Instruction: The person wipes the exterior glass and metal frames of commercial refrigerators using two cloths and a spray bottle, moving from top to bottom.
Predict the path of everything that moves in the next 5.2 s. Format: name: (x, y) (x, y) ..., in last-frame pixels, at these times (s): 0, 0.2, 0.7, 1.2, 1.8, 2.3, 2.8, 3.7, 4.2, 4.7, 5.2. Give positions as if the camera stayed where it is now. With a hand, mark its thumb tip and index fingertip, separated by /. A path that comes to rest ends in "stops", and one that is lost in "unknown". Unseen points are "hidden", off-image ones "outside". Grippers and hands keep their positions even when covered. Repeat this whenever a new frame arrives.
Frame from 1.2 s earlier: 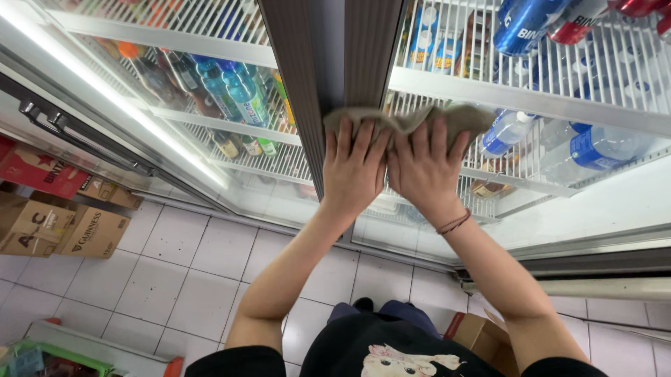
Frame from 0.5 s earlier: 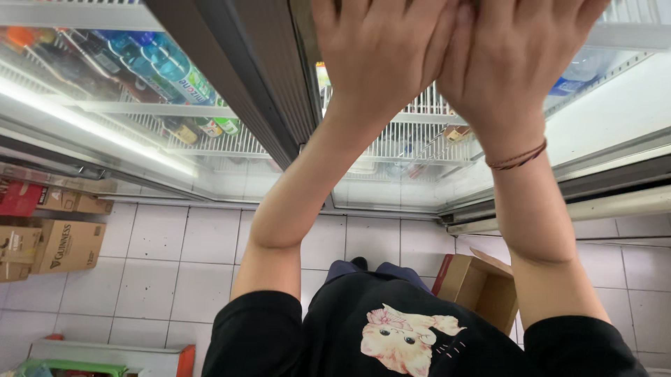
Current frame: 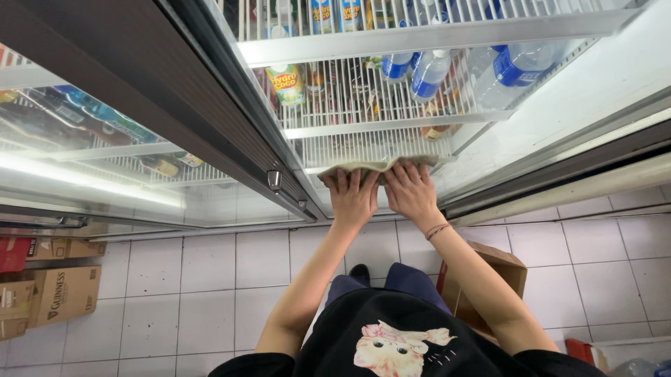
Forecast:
grey-green cleaning cloth: (380, 167) (433, 125) (503, 99) (516, 128) (578, 101) (611, 103) outside (575, 91) (474, 158) (429, 143) (403, 151)
left hand: (376, 184)/(377, 168) (431, 145)/(436, 118) (491, 127)/(491, 99) (517, 146)/(519, 128) (576, 126)/(583, 101) (602, 130)/(602, 106) outside (590, 127)/(606, 101) (476, 172)/(480, 158) (446, 156)/(444, 139) (410, 162)/(409, 145)
right hand: (388, 182)/(387, 163) (431, 143)/(444, 110) (472, 146)/(497, 107) (509, 159)/(519, 126) (555, 143)/(578, 98) (599, 151)/(617, 100) outside (570, 138)/(604, 96) (472, 182)/(485, 158) (436, 169)/(444, 143) (405, 175)/(419, 149)

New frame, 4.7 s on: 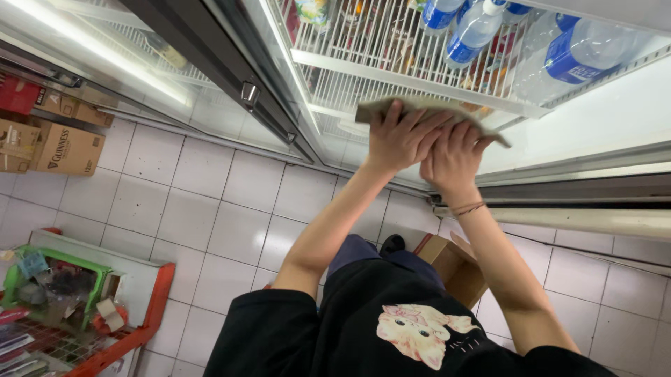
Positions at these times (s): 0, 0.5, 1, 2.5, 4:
grey-green cleaning cloth: (432, 112) (400, 111) (352, 133) (456, 91) (483, 177)
left hand: (442, 131)/(447, 111) (401, 125)/(405, 104) (355, 150)/(354, 129) (439, 110)/(448, 82) (456, 194)/(468, 175)
right hand: (431, 144)/(451, 118) (396, 140)/(421, 116) (355, 163)/(363, 135) (445, 134)/(491, 96) (480, 199)/(503, 181)

